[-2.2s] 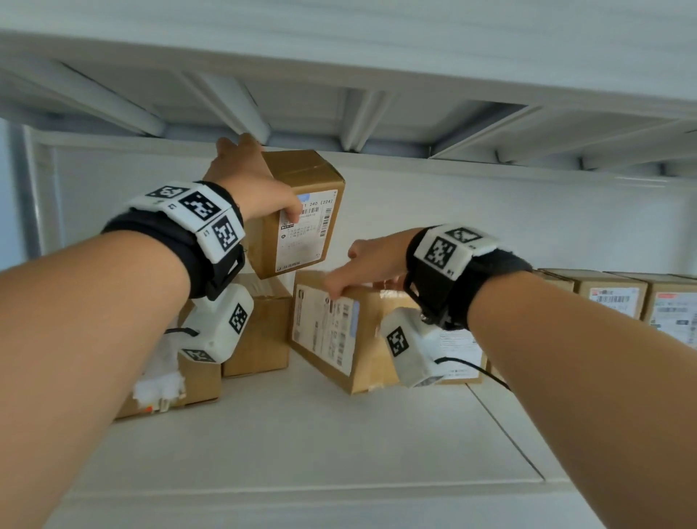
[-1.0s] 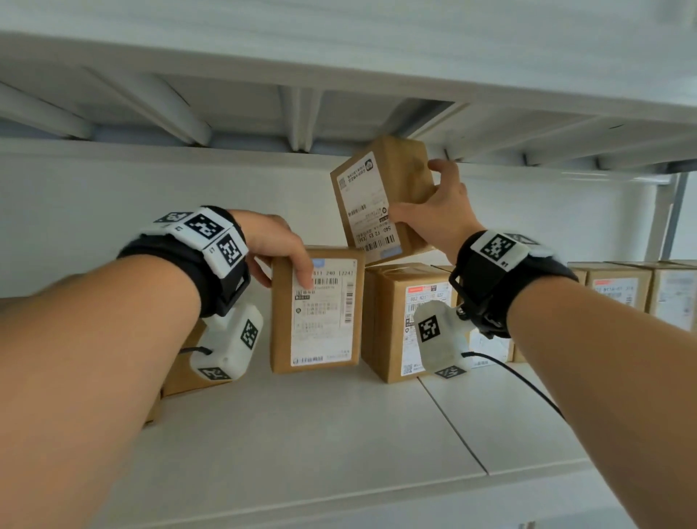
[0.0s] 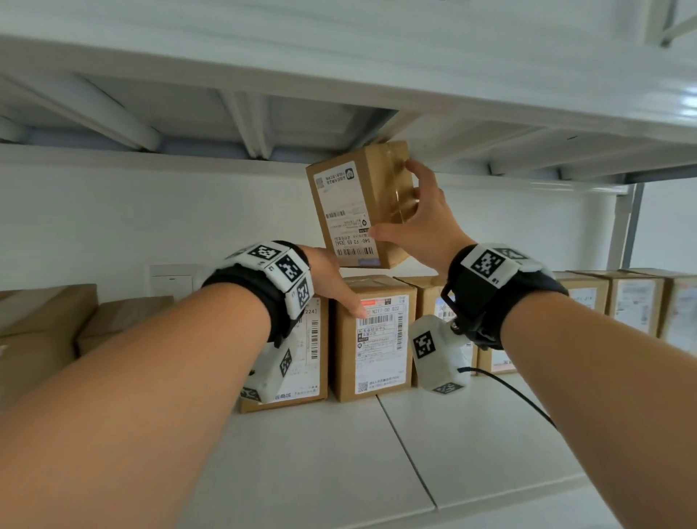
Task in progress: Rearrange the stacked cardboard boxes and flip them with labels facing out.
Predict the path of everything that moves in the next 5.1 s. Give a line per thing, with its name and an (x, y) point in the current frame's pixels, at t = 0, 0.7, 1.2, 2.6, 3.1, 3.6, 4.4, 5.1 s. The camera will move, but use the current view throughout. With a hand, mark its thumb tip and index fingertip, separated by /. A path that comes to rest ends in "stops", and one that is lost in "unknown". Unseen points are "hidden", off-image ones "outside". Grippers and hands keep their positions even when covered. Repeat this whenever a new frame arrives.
small cardboard box with blue-marked QR label: (363, 206) (302, 186) (159, 184) hidden outside hidden hidden outside
small cardboard box with blue-marked QR label: (122, 322) (122, 322) (122, 322) (122, 322) (122, 322) (163, 367) outside outside
left hand: (369, 316)/(343, 284) (310, 228)/(267, 210) (281, 209)/(284, 227) (97, 189)/(106, 212) unknown
right hand: (371, 230)/(404, 163) (348, 214)/(391, 171) (330, 200)/(362, 188) (208, 248)/(259, 209) (267, 221)/(293, 218) (265, 215)/(284, 212) (119, 307)/(154, 254) (113, 335)/(124, 290)

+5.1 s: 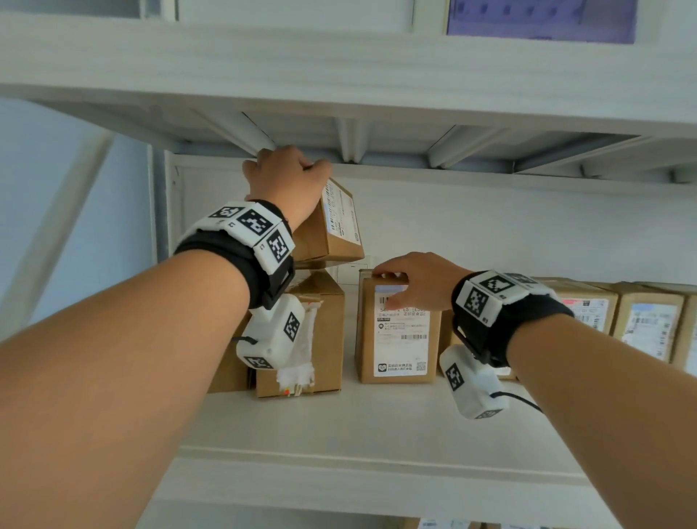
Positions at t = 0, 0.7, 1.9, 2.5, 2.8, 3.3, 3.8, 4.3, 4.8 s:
small cardboard box with blue-marked QR label: (399, 328) (438, 394) stops
small cardboard box with blue-marked QR label: (325, 226) (331, 209) (474, 258) (438, 327) (440, 288) (452, 275) (428, 256) (309, 273) (294, 320)
cardboard box with torn label patch: (302, 340) (302, 340) (302, 340) (302, 340) (302, 340) (316, 340) (288, 249) (202, 246) (206, 262)
left hand: (317, 163)/(308, 191) (315, 147)/(311, 171) (413, 164)/(381, 137) (380, 189)/(371, 178) (313, 252)/(284, 248) (344, 294)/(300, 269) (309, 208)/(284, 207) (243, 202)/(216, 201) (248, 212)/(224, 210)
right hand: (381, 301)/(373, 269) (374, 275)/(380, 250) (392, 268)/(382, 188) (391, 300)/(386, 235) (415, 245)/(433, 194) (444, 220)/(458, 200) (429, 196)/(440, 180) (324, 230)/(351, 198) (304, 291)/(325, 262)

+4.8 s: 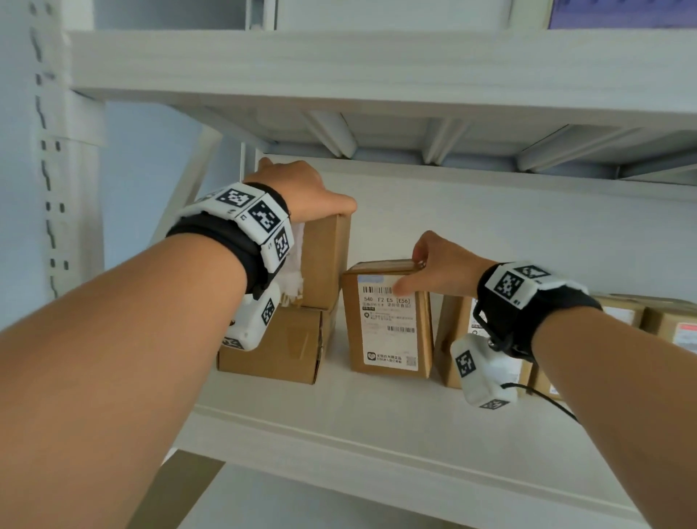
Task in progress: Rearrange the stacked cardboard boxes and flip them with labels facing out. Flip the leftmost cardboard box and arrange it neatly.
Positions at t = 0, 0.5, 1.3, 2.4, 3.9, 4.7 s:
small cardboard box with blue-marked QR label: (388, 319) (391, 324) (367, 332) stops
cardboard box with torn label patch: (310, 256) (308, 260) (295, 249) (298, 220) (198, 260) (196, 283)
left hand: (347, 210)/(319, 208) (346, 214)/(320, 214) (275, 134)/(265, 171) (256, 184)/(270, 230) (240, 217)/(196, 187) (266, 268)/(257, 279)
right hand: (393, 290)/(412, 264) (385, 306)/(380, 268) (353, 248)/(349, 221) (296, 209)/(328, 242) (245, 216)/(240, 227) (328, 268)/(329, 276)

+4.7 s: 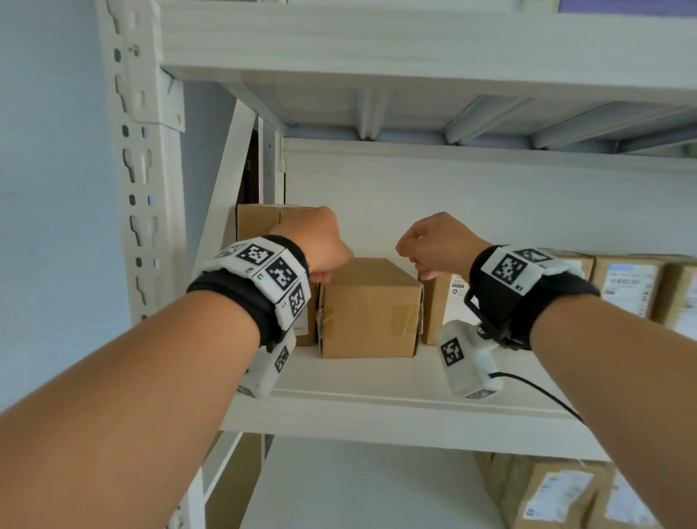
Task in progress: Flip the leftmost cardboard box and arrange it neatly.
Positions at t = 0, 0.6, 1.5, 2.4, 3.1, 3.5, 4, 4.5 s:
cardboard box with torn label patch: (272, 273) (272, 273) (282, 280) (290, 272) (294, 277) (296, 278) (299, 277) (312, 288)
larger cardboard box with label and white sticker: (369, 312) (372, 296) (380, 265) (372, 271) (383, 277) stops
left hand: (341, 252)/(330, 264) (351, 266)/(332, 258) (328, 195)/(286, 199) (315, 249)/(302, 211) (313, 250)/(313, 204) (309, 247)/(314, 205) (328, 250)/(334, 190) (390, 205)/(384, 185)
right hand: (404, 248)/(401, 256) (407, 246)/(413, 260) (378, 238)/(404, 208) (347, 252)/(356, 210) (364, 242)/(365, 213) (365, 245)/(365, 214) (369, 212)/(379, 202) (439, 199)/(437, 220)

